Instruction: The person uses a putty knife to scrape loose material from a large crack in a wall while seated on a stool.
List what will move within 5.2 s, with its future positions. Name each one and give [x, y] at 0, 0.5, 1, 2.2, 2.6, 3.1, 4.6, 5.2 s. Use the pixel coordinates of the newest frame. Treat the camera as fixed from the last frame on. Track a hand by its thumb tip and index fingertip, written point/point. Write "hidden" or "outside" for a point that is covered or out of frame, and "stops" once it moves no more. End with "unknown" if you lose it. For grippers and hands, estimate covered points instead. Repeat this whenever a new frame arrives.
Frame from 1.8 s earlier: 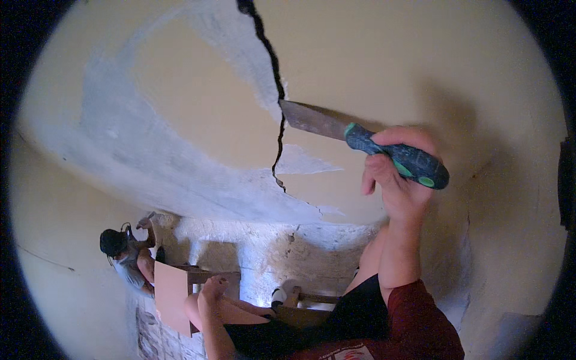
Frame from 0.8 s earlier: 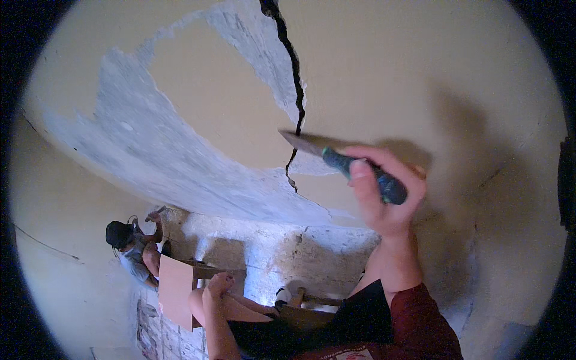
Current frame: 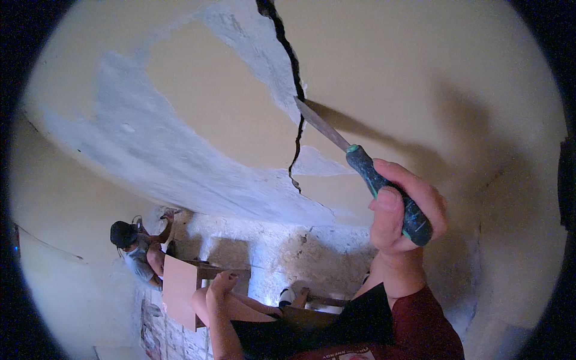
putty knife with black and green handle: [357, 157] [334, 163] [366, 175] [367, 176] [370, 171] [348, 170] [360, 173] [365, 179]
right hand: [379, 190]/[380, 165] [351, 182]/[361, 167] [369, 202]/[382, 187] [374, 200]/[383, 188] [374, 198]/[381, 179] [362, 192]/[366, 175] [362, 193]/[371, 177] [379, 205]/[381, 183]

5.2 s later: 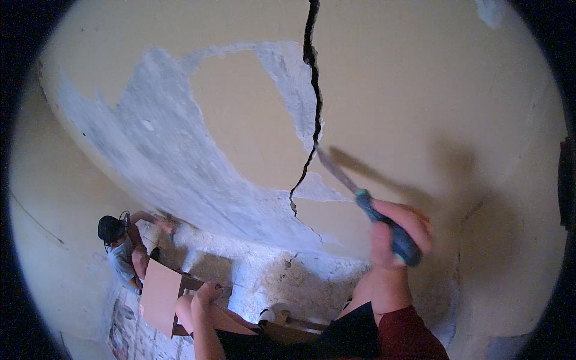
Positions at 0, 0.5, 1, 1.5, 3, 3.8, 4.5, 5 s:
putty knife with black and green handle: [364, 198] [343, 188] [364, 196] [349, 186] [349, 184] [346, 182] [355, 183] [367, 187]
right hand: [373, 218]/[375, 203] [360, 213]/[366, 197] [375, 213]/[380, 201] [361, 210]/[369, 191] [359, 207]/[363, 187] [361, 208]/[364, 186] [367, 211]/[368, 188] [370, 220]/[372, 193]

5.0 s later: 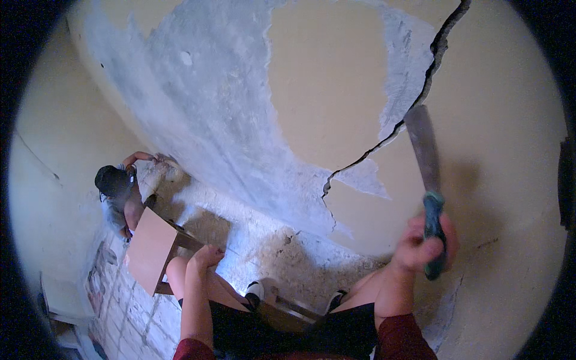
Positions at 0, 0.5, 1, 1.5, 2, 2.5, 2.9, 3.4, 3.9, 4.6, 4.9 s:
putty knife with black and green handle: [433, 198] [438, 198] [432, 193] [422, 189] [423, 220] [420, 189] [443, 209] [417, 188] [432, 203] [395, 190] [416, 193]
right hand: [429, 234]/[432, 205] [450, 221]/[448, 202] [448, 219]/[444, 202] [434, 220]/[437, 202] [411, 241]/[423, 228] [424, 213]/[432, 199] [448, 239]/[446, 215] [417, 215]/[427, 205] [433, 225]/[437, 207] [409, 208]/[413, 199] [416, 220]/[427, 211]

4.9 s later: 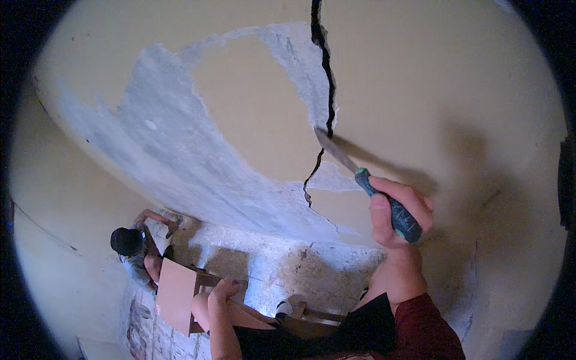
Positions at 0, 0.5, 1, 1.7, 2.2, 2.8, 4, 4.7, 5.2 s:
putty knife with black and green handle: [364, 177] [374, 185] [326, 191] [379, 172] [390, 182] [369, 176] [369, 174] [372, 171] [362, 175]
right hand: [375, 204]/[381, 192] [379, 206]/[384, 194] [336, 212]/[344, 196] [375, 190]/[392, 175] [378, 192]/[393, 178] [364, 188]/[380, 175] [384, 199]/[404, 179] [370, 188]/[387, 167] [378, 199]/[393, 179]

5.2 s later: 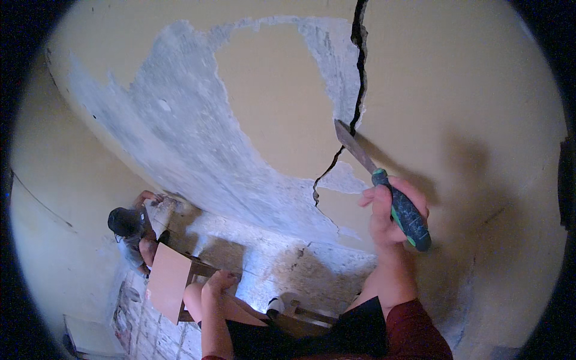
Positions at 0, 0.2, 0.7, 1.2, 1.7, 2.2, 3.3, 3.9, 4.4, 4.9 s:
putty knife with black and green handle: [380, 178] [398, 189] [384, 180] [398, 184] [404, 185] [418, 186] [406, 176] [393, 182] [396, 186] [387, 182]
right hand: [392, 202]/[408, 185] [391, 206]/[406, 186] [391, 195]/[405, 180] [402, 204]/[414, 186] [401, 197]/[412, 179] [417, 191]/[425, 181] [456, 193]/[434, 167] [421, 218]/[411, 183] [412, 221]/[405, 186] [405, 219]/[401, 185]

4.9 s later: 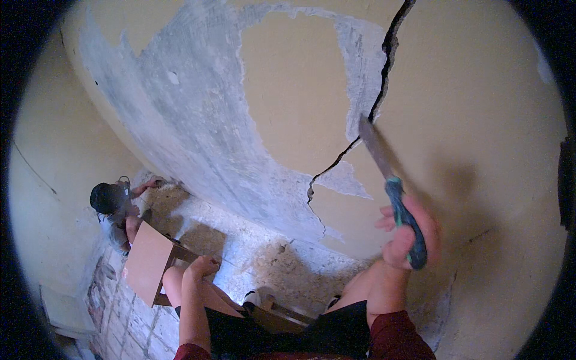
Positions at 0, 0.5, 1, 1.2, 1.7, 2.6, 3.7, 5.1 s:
putty knife with black and green handle: [393, 186] [392, 186] [387, 200] [413, 181] [439, 182] [398, 187] [446, 169] [423, 173]
left hand: [217, 267]/[214, 265] [216, 266]/[215, 265] [227, 272]/[227, 269] [247, 292]/[245, 284] [283, 309]/[279, 302] [274, 299]/[268, 298] [285, 300]/[278, 295] [282, 302]/[275, 303]
right hand: [408, 223]/[405, 192] [397, 226]/[404, 194] [422, 215]/[417, 187] [440, 209]/[432, 181] [443, 190]/[442, 173] [411, 204]/[416, 188] [453, 199]/[457, 179] [450, 205]/[438, 182]

